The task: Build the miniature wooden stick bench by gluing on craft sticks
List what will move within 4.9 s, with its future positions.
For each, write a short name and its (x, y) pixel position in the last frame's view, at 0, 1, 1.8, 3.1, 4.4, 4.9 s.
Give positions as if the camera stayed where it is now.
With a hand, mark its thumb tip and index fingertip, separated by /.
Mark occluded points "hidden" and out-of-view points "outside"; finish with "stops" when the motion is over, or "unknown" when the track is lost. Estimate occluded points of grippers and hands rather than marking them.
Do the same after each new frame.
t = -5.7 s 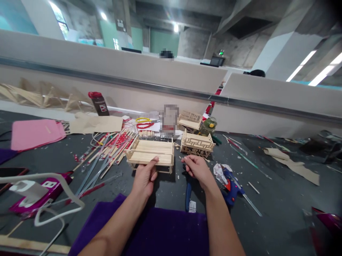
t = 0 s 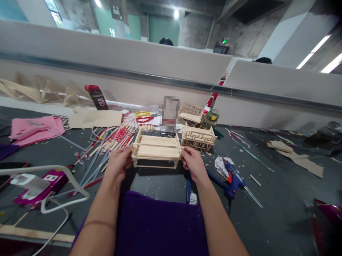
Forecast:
miniature wooden stick bench: (157, 149) (143, 135) (143, 134) (163, 153) stops
left hand: (137, 148)/(131, 153) (120, 141)/(118, 148) (119, 140)/(119, 147) (142, 154)/(138, 156) unknown
right hand: (179, 150)/(176, 148) (171, 161)/(169, 162) (159, 170)/(158, 172) (200, 147)/(198, 150) (183, 154)/(180, 155) (183, 153)/(180, 156)

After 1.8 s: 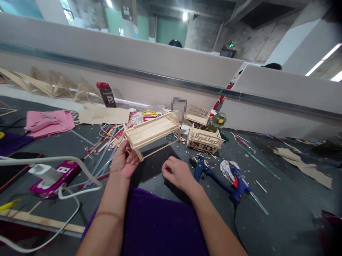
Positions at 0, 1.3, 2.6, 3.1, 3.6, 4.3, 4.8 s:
miniature wooden stick bench: (153, 133) (171, 153) stops
left hand: (131, 137)/(130, 144) (152, 152)/(147, 153) unknown
right hand: (166, 169)/(165, 171) (208, 149)/(205, 152) (191, 154)/(188, 156) (191, 153)/(188, 157) (190, 153)/(187, 157) (195, 149)/(192, 153) (216, 145)/(219, 137)

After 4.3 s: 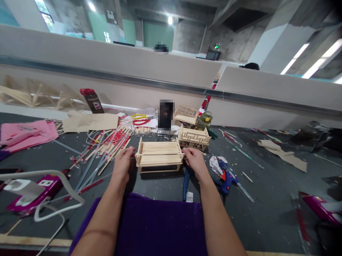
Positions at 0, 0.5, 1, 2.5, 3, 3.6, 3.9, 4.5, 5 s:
short wooden craft stick: hidden hidden (177, 164) (175, 159) (174, 159) (176, 160) (176, 160) (180, 170) (182, 176)
right hand: (184, 148)/(181, 153) (201, 143)/(204, 136) (187, 157)/(188, 154) (177, 162)/(178, 157) (176, 161)/(177, 158) (183, 159)/(183, 150) (186, 155)/(186, 156) (183, 150)/(183, 151) (174, 153)/(175, 154)

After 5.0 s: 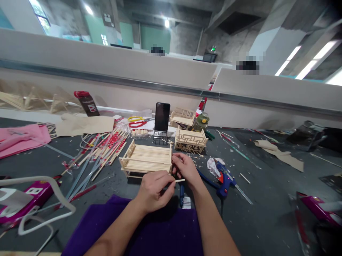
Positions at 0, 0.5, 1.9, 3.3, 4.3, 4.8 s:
short wooden craft stick: (178, 181) (179, 183) (162, 162) (167, 166) stops
left hand: (174, 183)/(176, 185) (174, 183)/(177, 184) (159, 165)/(161, 164) (163, 168)/(166, 167) stops
right hand: (170, 157)/(171, 157) (169, 156)/(171, 154) (178, 156)/(179, 157) (176, 172)/(177, 162) (178, 170)/(176, 155) (175, 156)/(176, 154)

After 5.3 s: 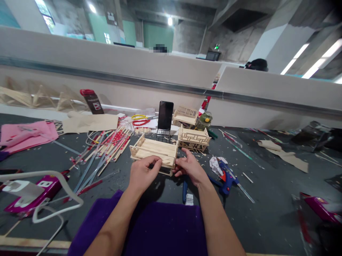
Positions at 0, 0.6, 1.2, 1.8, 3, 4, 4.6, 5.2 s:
short wooden craft stick: (162, 161) (145, 154) (137, 151) (128, 145) (127, 144) (133, 137) (139, 140) (135, 141)
left hand: (159, 161)/(161, 163) (146, 154)/(145, 158) (139, 150)/(138, 153) (130, 148)/(128, 151) (128, 146)/(127, 150) (133, 138)/(132, 142) (139, 141)/(138, 144) (135, 142)/(135, 145)
right hand: (173, 160)/(180, 149) (181, 151)/(181, 147) (171, 154)/(171, 154) (165, 160)/(167, 158) (165, 158)/(167, 158) (167, 154)/(170, 156) (169, 154)/(171, 155) (170, 152)/(169, 161)

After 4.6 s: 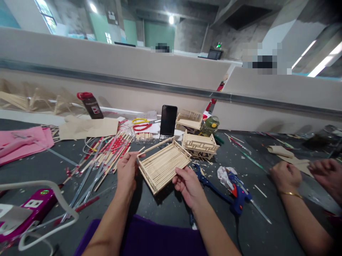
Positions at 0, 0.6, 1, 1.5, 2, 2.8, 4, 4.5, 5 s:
short wooden craft stick: (141, 151) (135, 152) (132, 151) (129, 152) (134, 152) stops
left hand: (140, 152)/(139, 154) (136, 153)/(135, 156) (133, 153)/(132, 157) (131, 154)/(129, 157) (135, 154)/(133, 157) stops
right hand: (174, 168)/(175, 167) (175, 166)/(174, 174) (172, 171)/(174, 171) (165, 175)/(168, 171) (166, 174)/(168, 170) (162, 177)/(160, 173) (193, 160)/(188, 162) (193, 159)/(189, 153) (200, 164)/(190, 165)

